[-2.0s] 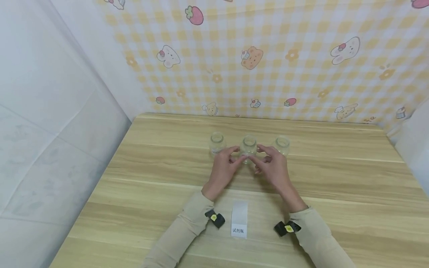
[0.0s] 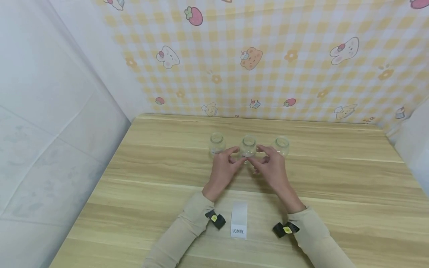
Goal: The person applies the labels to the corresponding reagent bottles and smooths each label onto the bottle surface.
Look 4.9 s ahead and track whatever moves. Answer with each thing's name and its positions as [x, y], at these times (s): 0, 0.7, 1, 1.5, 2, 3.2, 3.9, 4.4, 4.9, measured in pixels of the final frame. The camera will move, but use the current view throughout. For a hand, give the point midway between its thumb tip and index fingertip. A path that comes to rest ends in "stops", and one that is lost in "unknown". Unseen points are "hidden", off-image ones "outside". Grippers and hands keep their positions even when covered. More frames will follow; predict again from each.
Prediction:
small white printed label: [238, 232] [238, 232] [238, 232] [238, 232] [238, 232] [255, 208] [269, 207] [273, 194] [273, 195]
white label backing strip: [239, 220] [239, 220] [239, 220] [239, 220] [239, 220] [259, 193] [268, 187] [282, 175] [283, 175]
left hand: [241, 154] [240, 153] [240, 153] [238, 152] [236, 153] [255, 184] [264, 183] [265, 194] [266, 188]
right hand: [250, 153] [251, 153] [252, 153] [253, 152] [255, 154] [264, 180] [273, 198] [283, 194] [284, 196]

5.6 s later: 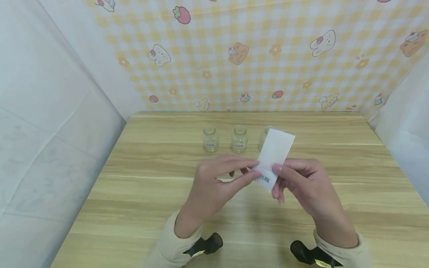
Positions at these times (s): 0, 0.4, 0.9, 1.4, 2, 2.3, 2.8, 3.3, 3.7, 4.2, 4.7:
small white printed label: [263, 178] [262, 177] [259, 172] [259, 171] [258, 169] [257, 169] [255, 168] [253, 158] [255, 156] [257, 154] [256, 150]
white label backing strip: [273, 159] [268, 162] [265, 158] [264, 159] [261, 158] [250, 159] [220, 215] [227, 210] stops
left hand: [256, 173] [253, 172] [253, 172] [253, 173] [249, 171] [247, 169] [246, 168] [246, 157] [249, 154] [249, 151] [250, 150]
right hand: [272, 173] [269, 170] [266, 166] [265, 163] [260, 162] [248, 171] [222, 212] [257, 159] [262, 157] stops

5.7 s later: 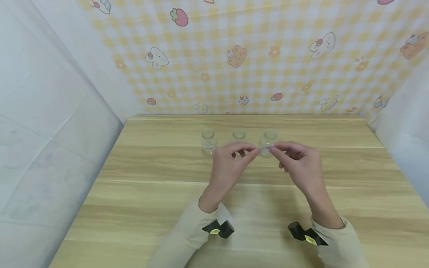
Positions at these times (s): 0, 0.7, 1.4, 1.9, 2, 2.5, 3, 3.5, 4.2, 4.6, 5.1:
small white printed label: [264, 148] [271, 140] [272, 143] [271, 150] stops
left hand: [258, 151] [265, 141] [266, 145] [265, 151] stops
right hand: [270, 148] [277, 141] [277, 146] [275, 152] stops

